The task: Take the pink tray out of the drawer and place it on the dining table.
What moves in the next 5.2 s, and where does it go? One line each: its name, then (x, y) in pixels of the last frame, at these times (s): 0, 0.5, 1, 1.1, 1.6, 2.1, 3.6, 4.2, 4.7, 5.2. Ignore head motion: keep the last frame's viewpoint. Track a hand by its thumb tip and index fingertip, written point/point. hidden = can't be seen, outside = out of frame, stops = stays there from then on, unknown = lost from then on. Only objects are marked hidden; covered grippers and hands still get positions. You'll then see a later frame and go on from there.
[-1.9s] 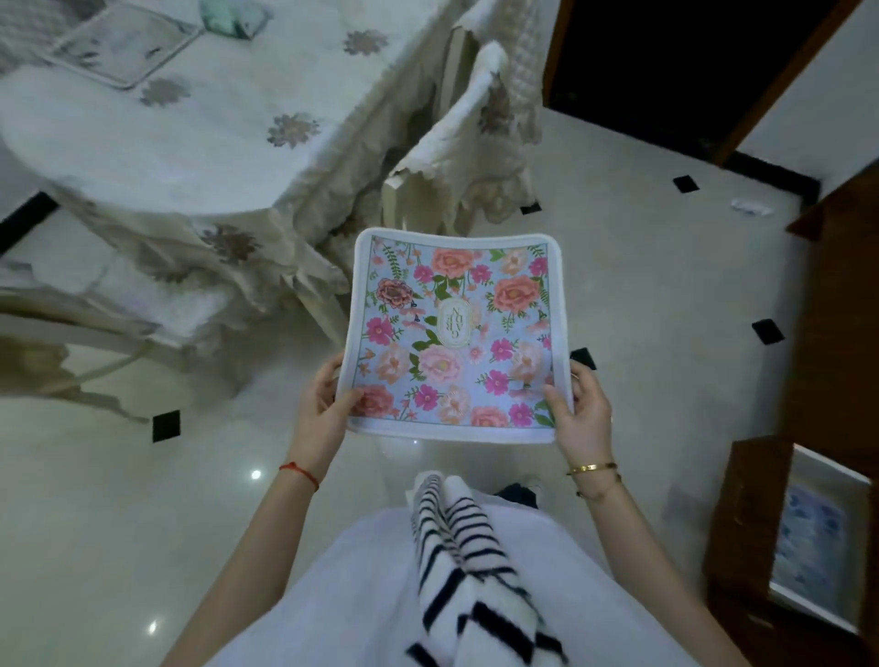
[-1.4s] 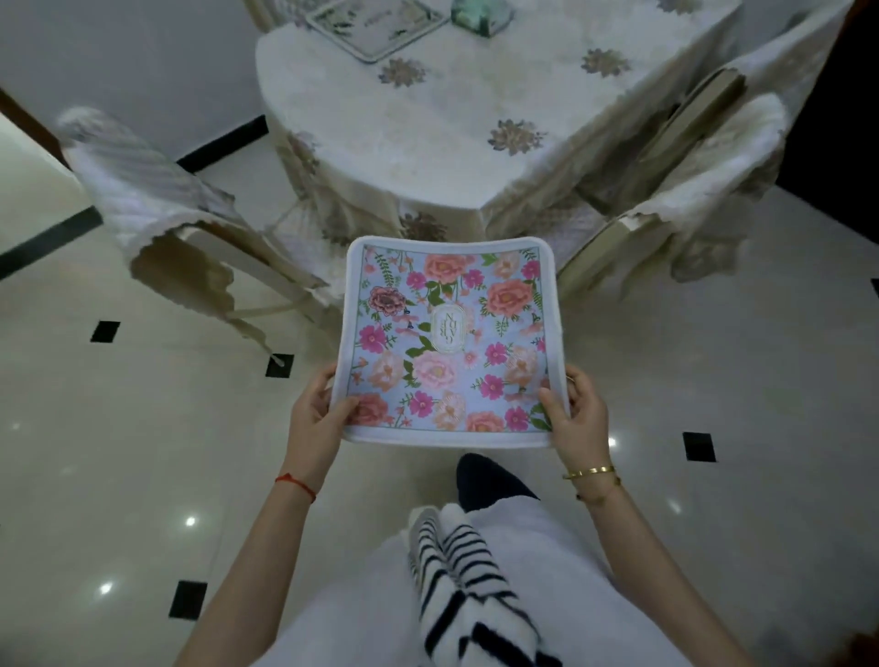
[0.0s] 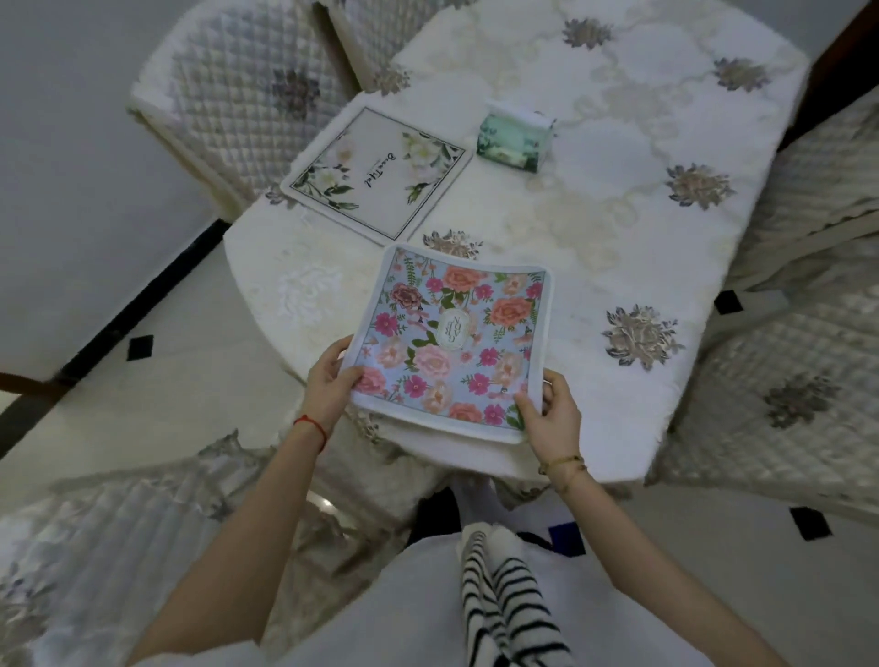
pink floral tray: (449, 340) (436, 327) (426, 336) stops
left hand: (361, 369)/(359, 341) (349, 331)/(351, 314) (335, 342)/(335, 322) (334, 342)/(333, 323) (330, 346)/(328, 325) (393, 294)/(403, 267) (400, 317)/(403, 282) (366, 370)/(367, 324) (371, 387)/(373, 337) (365, 378)/(370, 332)
right hand: (521, 395)/(530, 377) (474, 388)/(493, 379) (459, 402)/(480, 393) (456, 405)/(477, 396) (458, 406)/(483, 396) (458, 320)/(483, 298) (449, 353)/(484, 326) (410, 404)/(449, 368) (406, 407)/(439, 369) (436, 417)/(463, 380)

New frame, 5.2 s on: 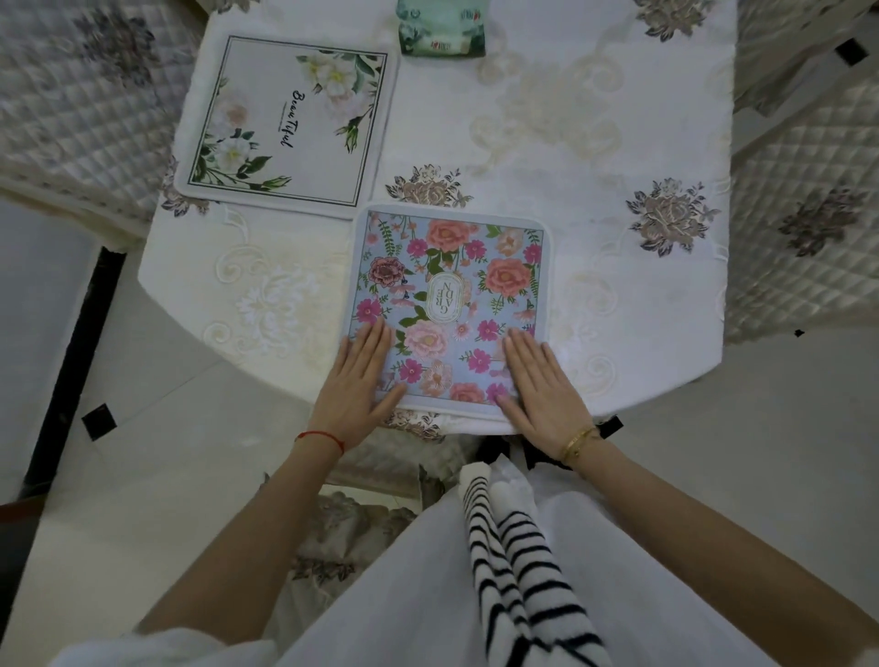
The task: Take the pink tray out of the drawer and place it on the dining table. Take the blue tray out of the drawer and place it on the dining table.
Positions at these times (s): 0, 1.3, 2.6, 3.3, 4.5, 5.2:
left hand: (404, 382)/(384, 328) (427, 301)/(418, 255) (405, 386)/(374, 330) (438, 385)/(431, 352) outside outside
right hand: (499, 391)/(512, 340) (453, 297)/(471, 250) (479, 401)/(493, 342) (599, 397)/(609, 364) outside outside

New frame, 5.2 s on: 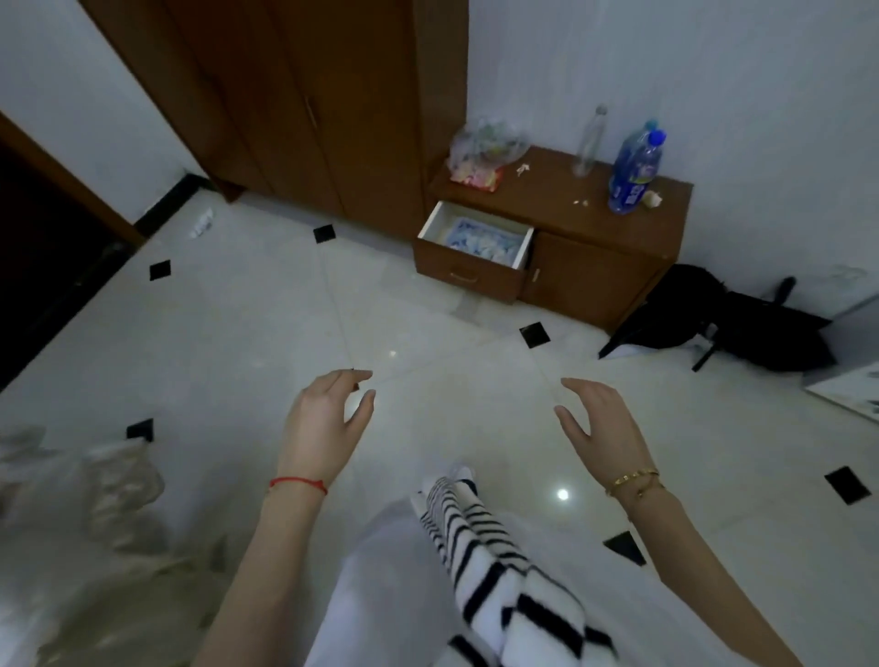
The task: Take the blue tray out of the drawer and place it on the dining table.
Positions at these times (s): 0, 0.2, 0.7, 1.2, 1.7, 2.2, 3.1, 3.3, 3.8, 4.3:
blue floral tray with lettered border: (483, 242) (483, 242) (483, 242) (483, 242) (483, 242) (477, 239) (465, 231) (461, 231) (461, 239) (468, 189)
left hand: (368, 393)/(365, 382) (413, 290)/(410, 284) (481, 164)/(480, 159) (455, 135)/(456, 128) (445, 181)/(446, 179) (453, 238)/(447, 230) (437, 225)/(435, 215) (426, 227)/(425, 217) (422, 234)/(422, 225) (419, 183)/(420, 172)
right hand: (561, 412)/(567, 388) (578, 328)/(584, 309) (617, 200)/(620, 187) (555, 167)/(559, 157) (506, 211)/(513, 211) (496, 249)/(504, 248) (493, 253)/(501, 258) (491, 254)/(499, 253) (492, 268)/(497, 268) (503, 228)/(512, 222)

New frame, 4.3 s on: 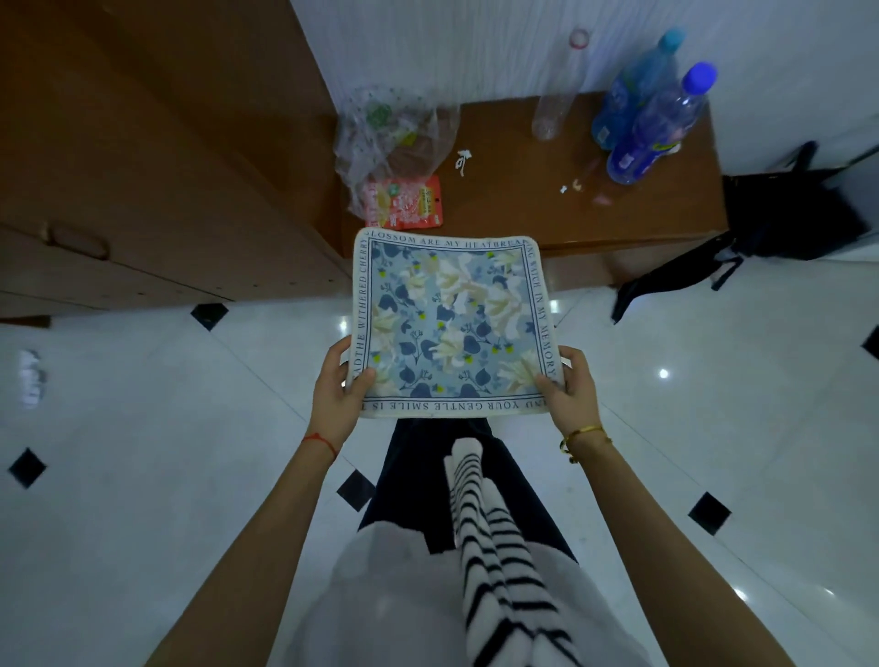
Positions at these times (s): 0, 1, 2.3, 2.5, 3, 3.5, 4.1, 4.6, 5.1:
blue floral tray with lettered border: (449, 325) (295, 378) outside outside outside outside outside outside outside
left hand: (371, 368)/(359, 340) (227, 514)/(176, 490) outside outside outside outside outside outside outside
right hand: (541, 378)/(549, 358) (446, 382)/(439, 348) outside outside outside outside outside outside outside

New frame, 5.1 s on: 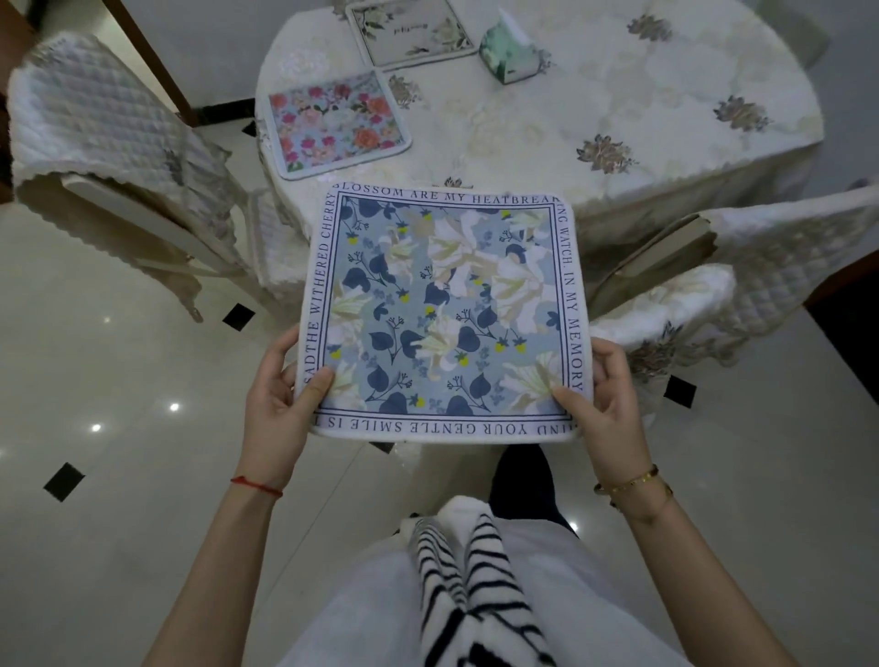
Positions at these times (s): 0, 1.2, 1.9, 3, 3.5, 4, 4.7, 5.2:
blue floral tray with lettered border: (445, 309) (517, 151) (506, 156) stops
left hand: (331, 369)/(314, 327) (476, 172)/(461, 155) (474, 187)/(451, 173) (477, 134)/(462, 113) (474, 135)/(457, 114) (480, 145)/(464, 125) (502, 180)/(476, 161) (481, 171)/(459, 153)
right hand: (556, 389)/(572, 347) (590, 172)/(594, 146) (577, 166)/(582, 143) (489, 127)/(490, 103) (517, 123)/(526, 96) (508, 139)/(510, 115) (521, 173)/(521, 144) (545, 152)/(553, 127)

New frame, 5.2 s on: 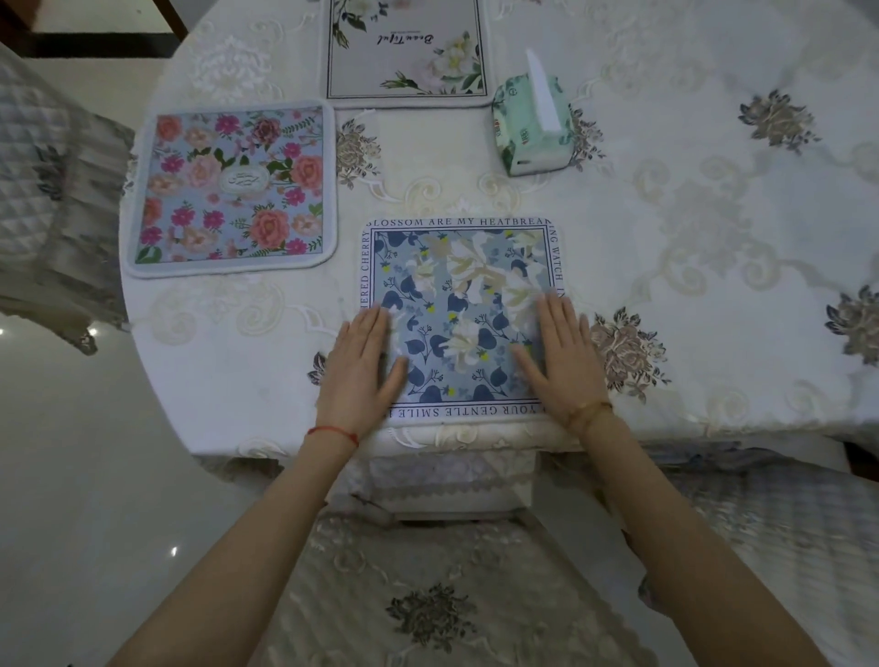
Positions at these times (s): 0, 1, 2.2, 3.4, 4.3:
left hand: (404, 354)/(382, 309) (409, 276)/(374, 229) (430, 394)/(399, 340) (421, 298)/(394, 250) (427, 365)/(403, 310)
right hand: (516, 345)/(546, 297) (484, 272)/(527, 222) (494, 387)/(522, 331) (481, 279)/(515, 231) (467, 352)/(490, 293)

